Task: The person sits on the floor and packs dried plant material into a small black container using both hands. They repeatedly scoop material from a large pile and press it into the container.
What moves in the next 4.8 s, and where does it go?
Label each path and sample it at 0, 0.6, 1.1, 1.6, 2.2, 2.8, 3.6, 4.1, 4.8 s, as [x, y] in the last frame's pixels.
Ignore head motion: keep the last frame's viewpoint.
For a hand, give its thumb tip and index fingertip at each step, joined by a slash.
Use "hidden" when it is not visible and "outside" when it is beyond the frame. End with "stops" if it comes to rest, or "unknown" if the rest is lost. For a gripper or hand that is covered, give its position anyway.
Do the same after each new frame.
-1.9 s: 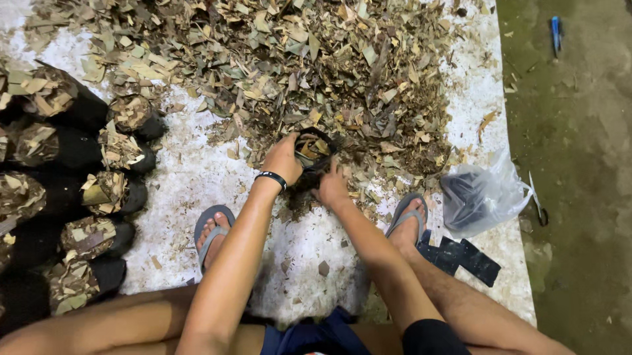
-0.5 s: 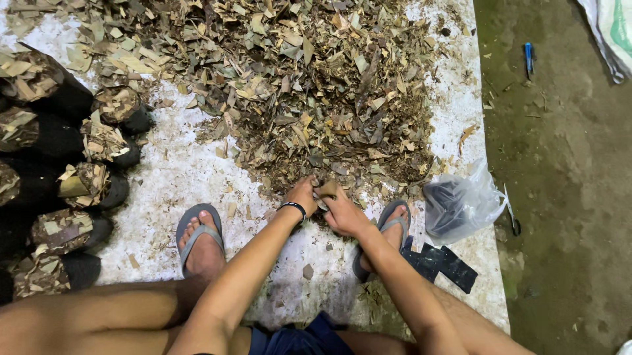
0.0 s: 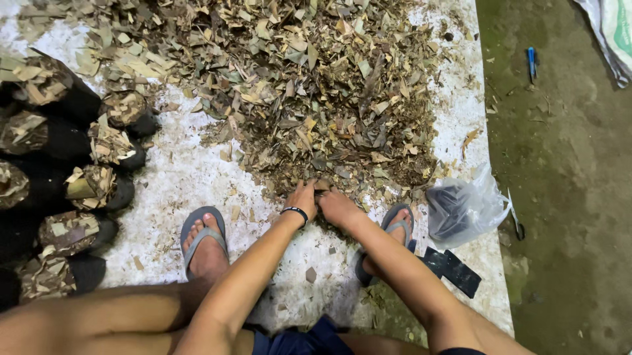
right hand: [327, 209]/[323, 205] [326, 206]/[316, 179] [318, 217]/[314, 206] [321, 225]/[325, 215] [321, 210]/[317, 208] [317, 212]/[312, 200] [314, 213]/[312, 198] [327, 200]/[320, 186] [320, 230]/[320, 224]

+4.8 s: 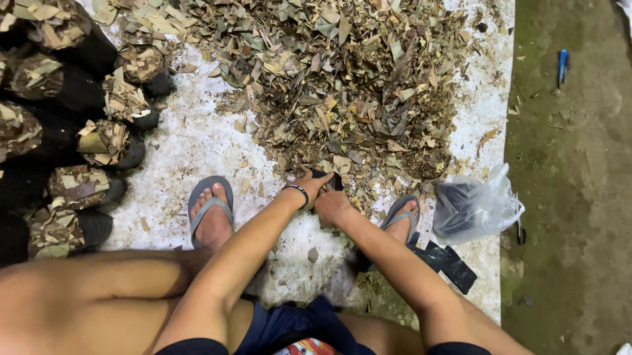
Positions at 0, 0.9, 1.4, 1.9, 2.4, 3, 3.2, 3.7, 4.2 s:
small black plastic planting bag: [327, 184] [319, 185] [316, 188] [315, 184] [309, 183] [304, 188] stops
left hand: [314, 196]/[334, 174] [310, 187]/[308, 180] [307, 177]/[306, 173] [303, 176]/[306, 173] [296, 176]/[294, 176] [293, 180]/[291, 181] [296, 180]/[294, 180] [307, 188]/[288, 181] [298, 175]/[299, 176]
right hand: [327, 218]/[328, 212] [333, 180]/[327, 172] [323, 213]/[316, 182] [304, 214]/[312, 193] [308, 204]/[309, 175] [307, 220]/[300, 185] [305, 217]/[304, 186] [308, 206]/[311, 191] [318, 199]/[315, 182]

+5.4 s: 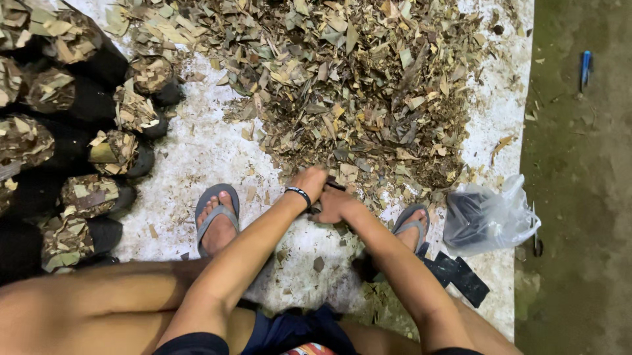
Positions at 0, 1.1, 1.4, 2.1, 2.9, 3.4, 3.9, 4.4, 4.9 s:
left hand: [319, 181]/[323, 179] [318, 183]/[317, 183] [318, 188]/[319, 188] [315, 189]/[311, 186] [318, 190]/[319, 189] [326, 186]/[311, 181] [322, 185]/[312, 179] [321, 176]/[325, 172] [316, 182]/[324, 177]
right hand: [314, 222]/[317, 196] [328, 230]/[321, 194] [320, 229]/[323, 196] [328, 219]/[323, 194] [316, 226]/[323, 195] [321, 215]/[333, 203] [332, 219]/[331, 190] [319, 224]/[324, 184] [315, 214]/[320, 186]

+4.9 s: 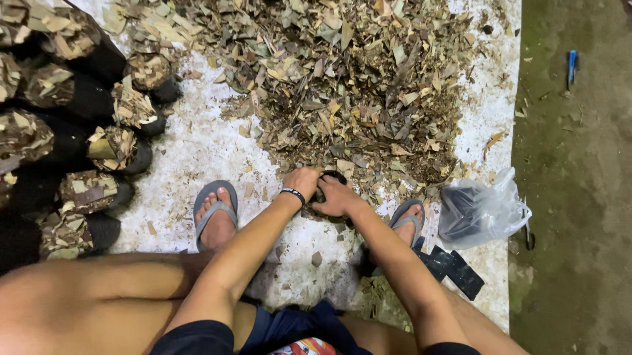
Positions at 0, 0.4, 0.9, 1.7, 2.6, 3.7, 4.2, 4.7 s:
left hand: [314, 177]/[322, 171] [318, 181]/[310, 176] [314, 170]/[307, 168] [310, 176]/[307, 174] [323, 173]/[312, 159] [322, 174]/[313, 160] [322, 176]/[309, 156] [312, 171]/[314, 166]
right hand: [315, 208]/[319, 180] [331, 189]/[332, 173] [325, 206]/[316, 179] [308, 213]/[316, 187] [337, 182]/[352, 153] [346, 222]/[359, 177] [355, 203]/[349, 194] [326, 188]/[321, 166]

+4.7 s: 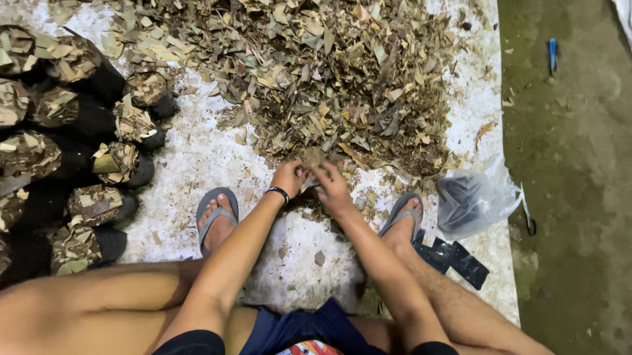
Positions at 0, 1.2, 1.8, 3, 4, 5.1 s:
small black plastic planting bag: [311, 185] [308, 187] [310, 185] [305, 158] [299, 154] [318, 180]
left hand: [303, 172]/[304, 167] [307, 170]/[307, 167] [300, 176]/[300, 173] [288, 140]/[283, 144] [280, 140]/[273, 144] [302, 171]/[310, 163]
right hand: [318, 188]/[310, 166] [318, 194]/[312, 173] [312, 192]/[311, 186] [309, 184]/[305, 151] [298, 194]/[282, 190] [356, 191]/[343, 176]

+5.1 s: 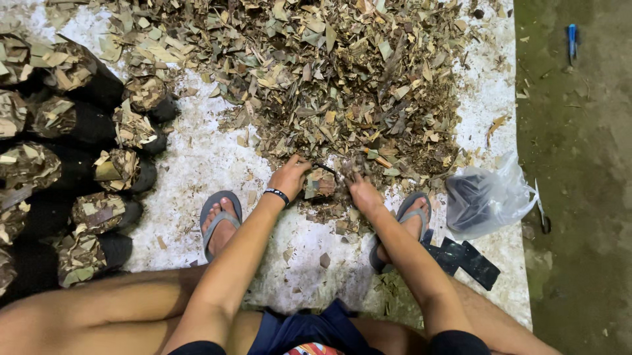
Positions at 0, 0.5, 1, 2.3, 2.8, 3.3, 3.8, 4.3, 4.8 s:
small black plastic planting bag: [319, 183] [316, 182] [309, 183] [308, 185] [309, 183] [311, 183] [309, 186] stops
left hand: [303, 175]/[311, 166] [305, 180]/[310, 164] [305, 183]/[307, 169] [302, 186]/[310, 165] [304, 184]/[308, 163] [301, 185]/[310, 164] [295, 163]/[288, 150] [304, 180]/[302, 179] [303, 171]/[299, 172]
right hand: [359, 193]/[345, 178] [342, 173]/[342, 158] [324, 198]/[310, 176] [324, 190]/[306, 174] [319, 185]/[314, 164] [303, 201]/[310, 179] [324, 188]/[316, 173] [316, 215]/[305, 187] [306, 210]/[312, 182]

